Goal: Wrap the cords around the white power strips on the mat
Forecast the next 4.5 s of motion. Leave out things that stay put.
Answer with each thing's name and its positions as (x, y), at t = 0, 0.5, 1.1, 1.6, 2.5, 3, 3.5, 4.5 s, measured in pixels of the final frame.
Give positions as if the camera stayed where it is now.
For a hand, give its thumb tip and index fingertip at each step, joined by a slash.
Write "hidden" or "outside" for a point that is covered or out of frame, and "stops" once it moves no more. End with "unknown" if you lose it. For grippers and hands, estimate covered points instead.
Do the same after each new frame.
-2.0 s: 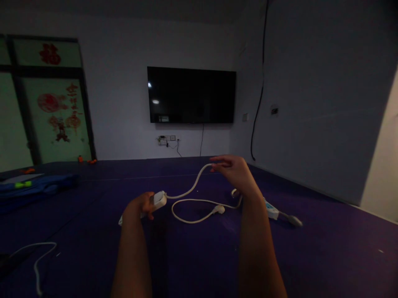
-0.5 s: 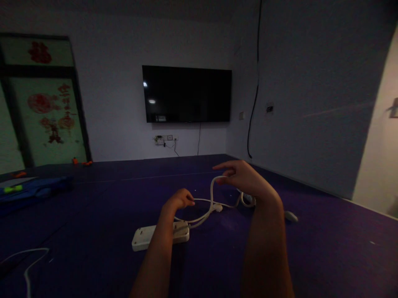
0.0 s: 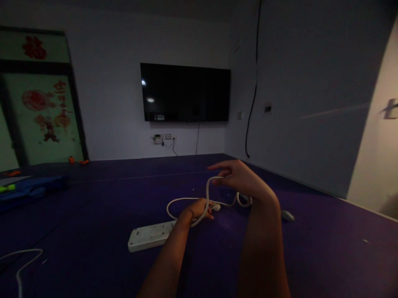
white power strip with cord: (157, 236) (157, 235) (156, 236) (157, 232) (154, 229) (148, 213) (161, 216) (127, 222)
left hand: (212, 221)/(215, 207) (214, 215)/(213, 205) (201, 186)/(196, 191) (192, 199)/(187, 176) (192, 192)/(194, 189) (172, 176)/(175, 168) (150, 155)/(151, 148) (133, 163)/(128, 165)
right hand: (212, 183)/(206, 171) (211, 183)/(205, 171) (211, 184)/(205, 173) (209, 165)/(206, 159) (208, 155)/(207, 154) (199, 163)/(201, 156) (180, 206)/(166, 195) (232, 158)/(233, 163)

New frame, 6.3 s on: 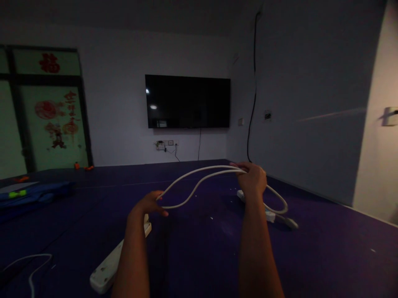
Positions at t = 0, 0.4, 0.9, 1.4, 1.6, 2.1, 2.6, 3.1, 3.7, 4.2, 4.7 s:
white power strip with cord: (119, 256) (122, 253) (121, 254) (123, 254) (123, 253) (123, 253) (119, 256) (125, 252) (162, 237) (172, 234) (172, 234)
left hand: (165, 215)/(168, 197) (194, 205)/(194, 180) (176, 173)/(171, 182) (157, 166)/(153, 177) (157, 167)/(154, 177) (160, 165)/(161, 172) (160, 169)/(162, 174) (156, 164)/(159, 170) (170, 172)/(171, 177) (191, 177)/(189, 178) (183, 172)/(182, 178)
right hand: (233, 162)/(235, 167) (229, 164)/(231, 168) (209, 166)/(210, 169) (179, 184)/(173, 188) (174, 187)/(166, 189) (165, 199)/(155, 197) (162, 204)/(152, 196) (162, 196)/(162, 203) (187, 187)/(191, 192) (188, 186)/(193, 191) (187, 176)/(191, 178)

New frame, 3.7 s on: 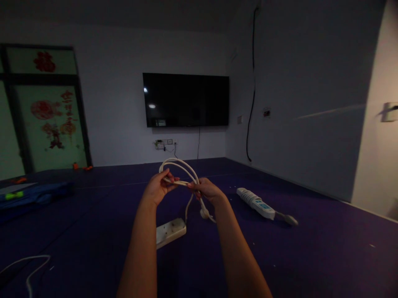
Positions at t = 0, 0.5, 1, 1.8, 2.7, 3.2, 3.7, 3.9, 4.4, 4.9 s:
white power strip with cord: (162, 237) (171, 233) (171, 233) (171, 231) (170, 233) (169, 234) (169, 228) (169, 227) (170, 232) (171, 235)
left hand: (168, 171)/(170, 176) (190, 175)/(188, 176) (182, 170)/(181, 177) (197, 192)/(184, 178) (179, 186)/(171, 176) (180, 189)/(172, 177) (178, 189)/(171, 179) (179, 190)/(170, 179) (182, 192)/(176, 180) (177, 176)/(175, 182)
right hand: (186, 185)/(190, 190) (187, 184)/(192, 190) (186, 174)/(190, 176) (196, 162)/(200, 172) (181, 210)/(177, 199) (181, 209)/(171, 208) (173, 217)/(174, 216) (174, 218)/(171, 209) (178, 177)/(179, 184) (177, 180)/(180, 188)

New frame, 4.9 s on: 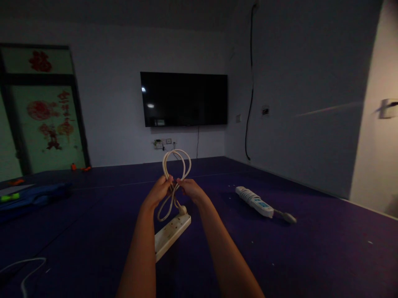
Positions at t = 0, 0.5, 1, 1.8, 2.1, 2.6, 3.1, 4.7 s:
white power strip with cord: (169, 235) (172, 237) (172, 238) (172, 238) (173, 238) (177, 235) (177, 232) (176, 231)
left hand: (175, 176)/(173, 182) (176, 176)/(175, 178) (186, 199)/(181, 179) (181, 194)/(179, 173) (181, 193)/(178, 174) (176, 190)/(168, 186) (187, 179)/(184, 189) (172, 171)/(169, 167)
right hand: (175, 180)/(178, 187) (178, 184)/(183, 180) (174, 188)/(178, 185) (175, 184)/(175, 181) (176, 179)/(172, 196) (176, 178)/(180, 195) (185, 173)/(186, 188) (169, 186)/(174, 196)

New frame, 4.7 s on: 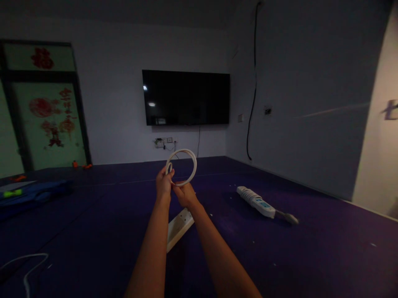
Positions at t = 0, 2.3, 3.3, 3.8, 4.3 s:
white power strip with cord: (177, 229) (171, 241) (158, 249) stops
left hand: (173, 170)/(170, 165) (158, 169)/(158, 166) unknown
right hand: (171, 185)/(175, 195) (167, 178)/(165, 199) (170, 193)/(164, 203) (184, 178)/(171, 199) (186, 177)/(176, 196)

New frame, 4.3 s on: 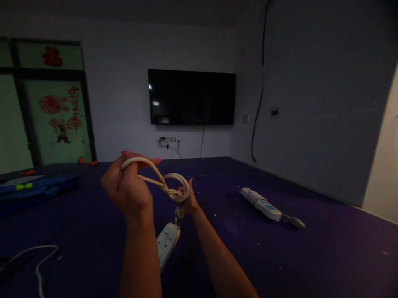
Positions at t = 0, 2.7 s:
white power strip with cord: (165, 245) (191, 190)
left hand: (134, 152)/(146, 162) (132, 156)/(128, 157)
right hand: (191, 177)/(181, 196) (186, 195)/(187, 181)

